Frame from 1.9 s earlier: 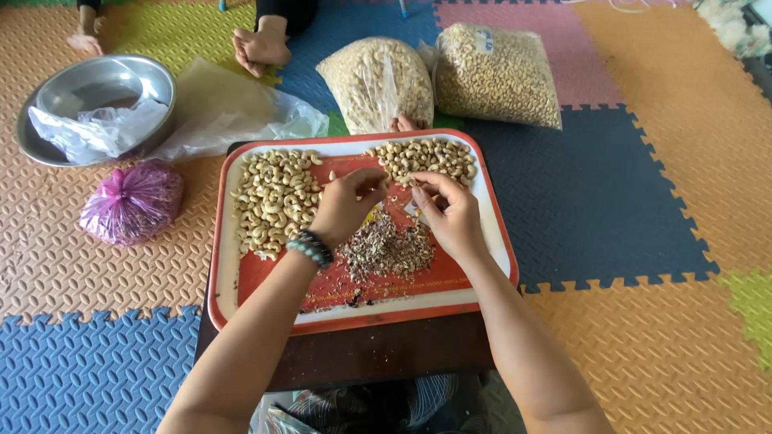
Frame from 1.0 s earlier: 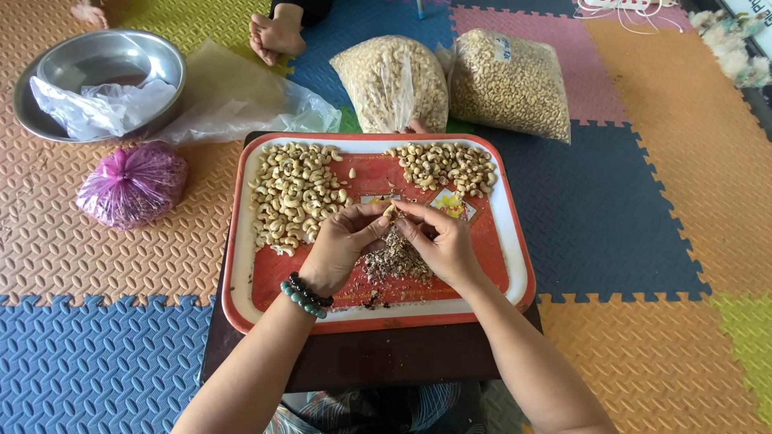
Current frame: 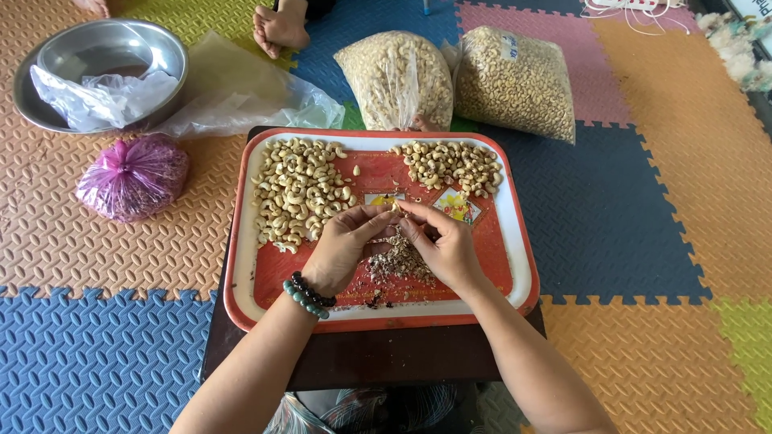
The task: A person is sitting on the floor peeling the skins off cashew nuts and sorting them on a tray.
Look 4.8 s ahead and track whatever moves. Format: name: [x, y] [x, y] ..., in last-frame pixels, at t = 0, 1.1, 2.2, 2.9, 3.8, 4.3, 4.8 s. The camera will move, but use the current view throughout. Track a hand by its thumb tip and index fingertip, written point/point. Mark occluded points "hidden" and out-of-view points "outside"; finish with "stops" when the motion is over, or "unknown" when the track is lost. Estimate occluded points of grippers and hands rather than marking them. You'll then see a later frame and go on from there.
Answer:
left hand: [388, 213]/[391, 209] [389, 225]/[390, 208] [387, 223]/[389, 219] [386, 222]/[380, 210] [403, 186]/[400, 173] [384, 222]/[384, 214] [385, 227]/[380, 208]
right hand: [402, 216]/[397, 199] [401, 223]/[393, 209] [405, 225]/[395, 208] [418, 207]/[411, 201] [401, 241]/[392, 235] [402, 224]/[393, 209] [398, 225]/[392, 209]

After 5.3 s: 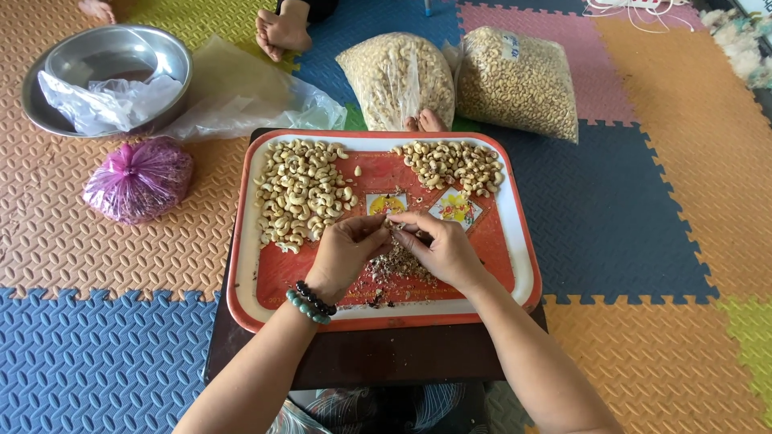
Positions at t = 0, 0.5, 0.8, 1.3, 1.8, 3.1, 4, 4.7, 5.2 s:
small black-handled peeling knife: [421, 236] [424, 236] [424, 235] [427, 234] [430, 232] [441, 224] hidden hidden [436, 224]
cashew nut: [390, 225] [389, 223] [390, 222] [388, 220] [382, 220] [408, 207] [397, 210] stops
left hand: [385, 233]/[384, 220] [385, 232]/[385, 215] [383, 232]/[384, 216] [381, 227]/[385, 218] [373, 217]/[385, 219] [399, 210]/[403, 199] [390, 211]/[395, 203] [387, 212]/[394, 206] [386, 203]/[389, 211]
right hand: [397, 228]/[391, 215] [399, 228]/[392, 209] [398, 228]/[391, 208] [407, 227]/[395, 213] [408, 221]/[401, 211] [414, 213]/[410, 198] [409, 219]/[402, 206] [409, 221]/[399, 209] [413, 213]/[408, 200]

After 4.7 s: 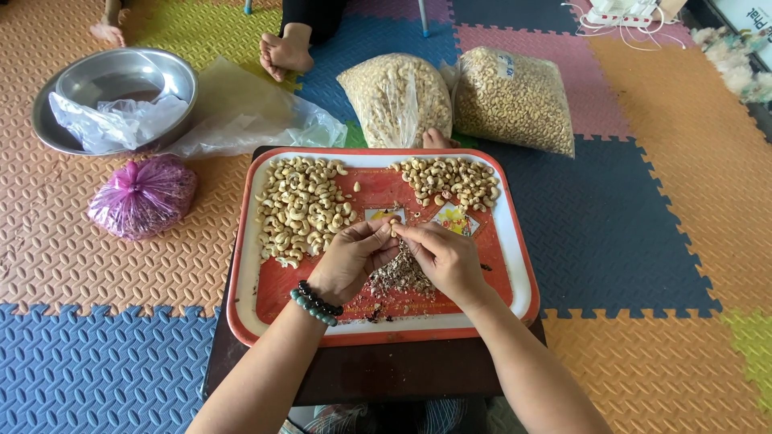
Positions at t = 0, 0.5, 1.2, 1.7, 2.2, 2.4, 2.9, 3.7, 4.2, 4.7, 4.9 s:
small black-handled peeling knife: hidden [433, 238] [502, 211] [485, 212] [450, 232] [444, 233] [442, 230] [450, 231] stops
cashew nut: hidden hidden hidden [446, 202] [423, 229] [414, 232] stops
left hand: [386, 226]/[393, 220] [385, 218]/[388, 226] [438, 197]/[439, 194] [436, 201]/[437, 197] [416, 223]/[418, 219] [409, 227]/[409, 222] [407, 226]/[406, 219] [412, 233]/[414, 229] [411, 238]/[412, 225] [413, 241]/[412, 227] [413, 238]/[412, 233]
right hand: [407, 235]/[397, 223] [411, 228]/[406, 215] [488, 189]/[489, 175] [466, 199]/[492, 163] [421, 233]/[436, 191] [414, 236]/[419, 203] [411, 233]/[426, 191] [420, 242]/[429, 202] stops

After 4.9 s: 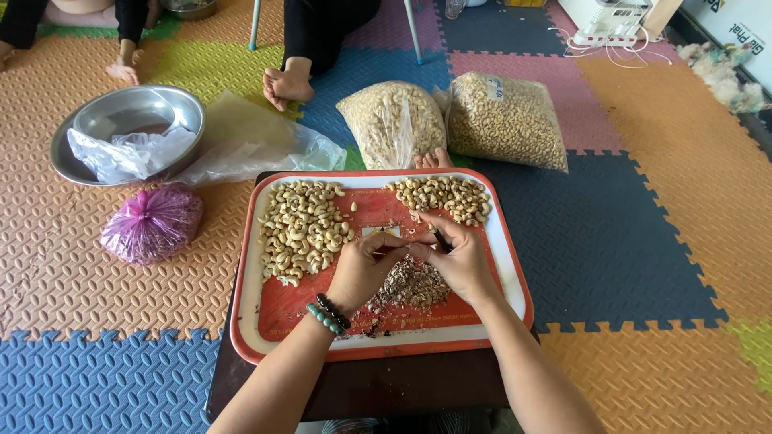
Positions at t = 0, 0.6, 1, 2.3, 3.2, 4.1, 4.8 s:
small black-handled peeling knife: [440, 241] [440, 241] [437, 243] [435, 248] [439, 242] [477, 223] [459, 226]
left hand: [404, 250]/[403, 246] [402, 249]/[400, 243] [404, 248]/[399, 242] [400, 240]/[399, 239] [395, 244]/[397, 236] [394, 225]/[406, 220] [396, 229]/[399, 215]
right hand: [408, 248]/[417, 215] [404, 247]/[418, 206] [405, 248]/[413, 212] [407, 246]/[421, 204] [407, 240]/[424, 198] [461, 208]/[480, 180] [445, 216]/[444, 203]

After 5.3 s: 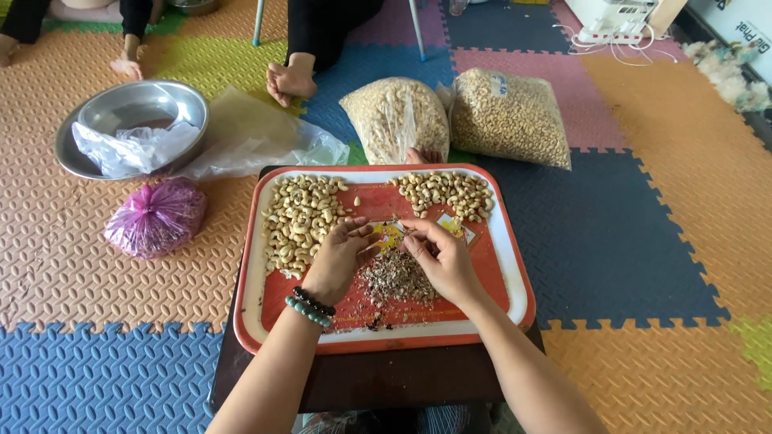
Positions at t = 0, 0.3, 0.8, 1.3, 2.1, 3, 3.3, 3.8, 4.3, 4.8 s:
cashew nut: [407, 231] [407, 230] [403, 232] [398, 238] [398, 241] [393, 233] stops
left hand: [366, 235]/[367, 217] [368, 230]/[372, 221] [376, 238]/[373, 233] [384, 242]/[384, 226] [385, 245]/[387, 226] [385, 242]/[385, 227] [386, 244]/[387, 230] [387, 244]/[386, 231] [390, 244]/[386, 231] [395, 247]/[388, 235]
right hand: [405, 235]/[400, 222] [409, 231]/[404, 218] [404, 235]/[401, 220] [401, 242]/[394, 226] [400, 250]/[394, 229] [403, 241]/[395, 225] [401, 248]/[393, 228] [402, 248]/[395, 229] [403, 244]/[396, 229] [407, 242]/[398, 230]

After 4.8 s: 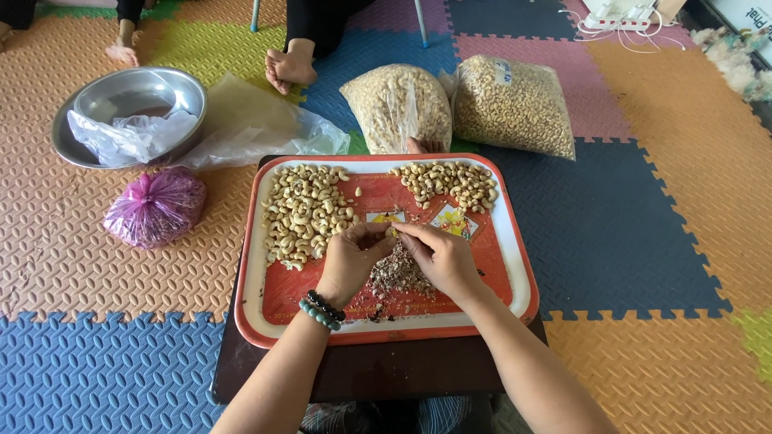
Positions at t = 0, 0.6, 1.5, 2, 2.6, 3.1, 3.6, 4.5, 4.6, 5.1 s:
small black-handled peeling knife: [422, 245] [421, 246] [425, 244] [424, 246] [429, 242] [469, 220] [464, 219] [427, 240] stops
left hand: [395, 241]/[387, 229] [394, 239]/[387, 229] [386, 232]/[391, 222] [383, 231]/[390, 224] [386, 233]/[391, 227] [394, 201]/[406, 195] [408, 207]/[411, 202] [384, 226]/[388, 223] [388, 232]/[387, 224] [387, 230]/[386, 217]
right hand: [407, 236]/[397, 224] [402, 241]/[394, 227] [402, 236]/[395, 218] [401, 239]/[393, 223] [407, 231]/[399, 222] [452, 202]/[448, 187] [445, 204]/[445, 185] [403, 230]/[397, 217] stops

